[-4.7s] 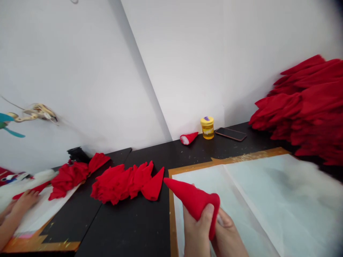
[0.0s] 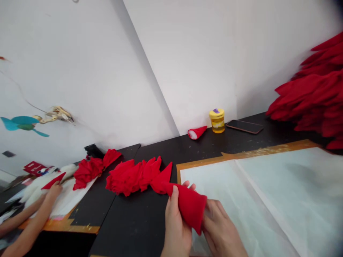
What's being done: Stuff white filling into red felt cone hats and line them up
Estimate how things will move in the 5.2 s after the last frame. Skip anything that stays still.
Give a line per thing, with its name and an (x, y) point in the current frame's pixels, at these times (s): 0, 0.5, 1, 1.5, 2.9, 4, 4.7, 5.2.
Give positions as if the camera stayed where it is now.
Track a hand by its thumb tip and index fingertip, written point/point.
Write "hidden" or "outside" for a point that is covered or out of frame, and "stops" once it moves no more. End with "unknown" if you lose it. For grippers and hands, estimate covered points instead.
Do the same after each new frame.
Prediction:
red felt cone hat: (189, 203) (192, 208) (188, 204) (192, 200) (172, 196) (193, 207) (183, 202) (166, 192)
large wad of white filling: hidden hidden (208, 215) hidden (190, 212) hidden (201, 218) (177, 201)
left hand: (176, 186)/(182, 183) (183, 192)/(188, 186) (179, 193)/(185, 187) (192, 200)/(181, 189) (178, 188)/(174, 182) (184, 195)/(185, 191) (187, 194)/(185, 190) (174, 185)/(172, 186)
right hand: (205, 217)/(194, 218) (205, 219)/(191, 215) (208, 215)/(198, 203) (202, 220)/(190, 213) (199, 222)/(191, 208) (207, 203)/(209, 207) (199, 219)/(190, 200) (222, 212)/(225, 215)

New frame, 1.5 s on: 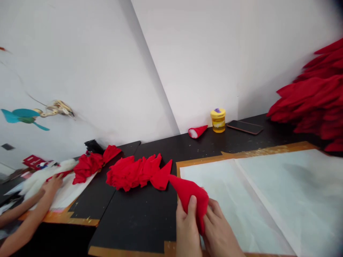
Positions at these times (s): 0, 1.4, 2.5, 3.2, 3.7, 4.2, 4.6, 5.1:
red felt cone hat: (191, 196) (172, 192) (192, 203) (182, 197) (166, 187) (187, 190) (197, 199) (198, 203)
large wad of white filling: hidden (189, 207) hidden (200, 213) (177, 196) (197, 203) hidden hidden
small tuft of white filling: hidden hidden hidden hidden (225, 210) (247, 170) stops
left hand: (192, 195)/(181, 185) (178, 184)/(173, 178) (184, 191)/(184, 188) (187, 190)/(184, 186) (174, 181)/(172, 182) (176, 178)/(188, 176) (186, 185)/(191, 180) (185, 190)/(188, 183)
right hand: (200, 215)/(189, 208) (198, 217)/(190, 203) (206, 199)/(208, 202) (197, 214)/(189, 196) (220, 207)/(223, 210) (213, 204)/(201, 200) (199, 204)/(199, 202) (196, 202)/(192, 195)

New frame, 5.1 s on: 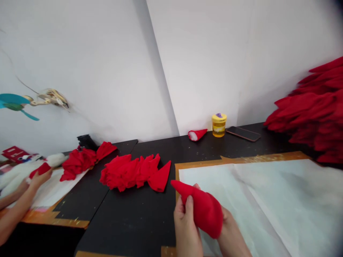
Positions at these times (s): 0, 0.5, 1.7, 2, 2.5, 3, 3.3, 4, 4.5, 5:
red felt cone hat: (201, 206) (190, 201) (188, 195) (180, 192) (185, 195) (205, 202) (197, 202) (194, 202) stops
large wad of white filling: hidden hidden hidden (189, 198) hidden hidden hidden hidden hidden (203, 216)
left hand: (188, 193)/(190, 185) (178, 190)/(185, 186) (199, 202)/(184, 184) (181, 187)/(186, 187) (193, 197)/(183, 184) (210, 216)/(193, 182) (200, 198)/(197, 183) (192, 198)/(191, 185) (183, 186)/(189, 182) (190, 189)/(193, 188)
right hand: (200, 205)/(194, 198) (201, 200)/(197, 207) (203, 223)/(193, 199) (215, 215)/(208, 208) (209, 222)/(199, 210) (215, 206)/(209, 211) (211, 212)/(204, 211) (209, 233)/(202, 224) (215, 231)/(207, 224) (218, 207)/(218, 200)

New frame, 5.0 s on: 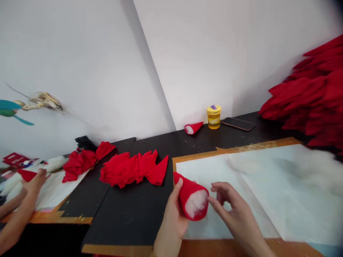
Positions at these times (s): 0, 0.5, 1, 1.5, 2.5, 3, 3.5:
red felt cone hat: (189, 193) (194, 203) hidden hidden hidden hidden hidden
red felt cone hat: (158, 172) (158, 172) (158, 172) (158, 172) (191, 182) (194, 182) (182, 180)
small tuft of white filling: (244, 164) (244, 164) (244, 164) (244, 164) (218, 186) (226, 189) (204, 194)
left hand: (185, 180)/(188, 180) (198, 201)/(192, 184) outside (147, 181)/(151, 173) (201, 192)/(202, 178) (198, 190)/(199, 193) (193, 185)/(198, 185)
right hand: (211, 195)/(211, 188) (205, 204)/(198, 191) unknown

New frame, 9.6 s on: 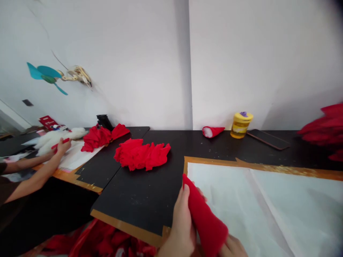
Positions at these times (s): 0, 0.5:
red felt cone hat: (205, 218) (189, 190)
left hand: (186, 185)/(195, 189) (189, 173)/(185, 172)

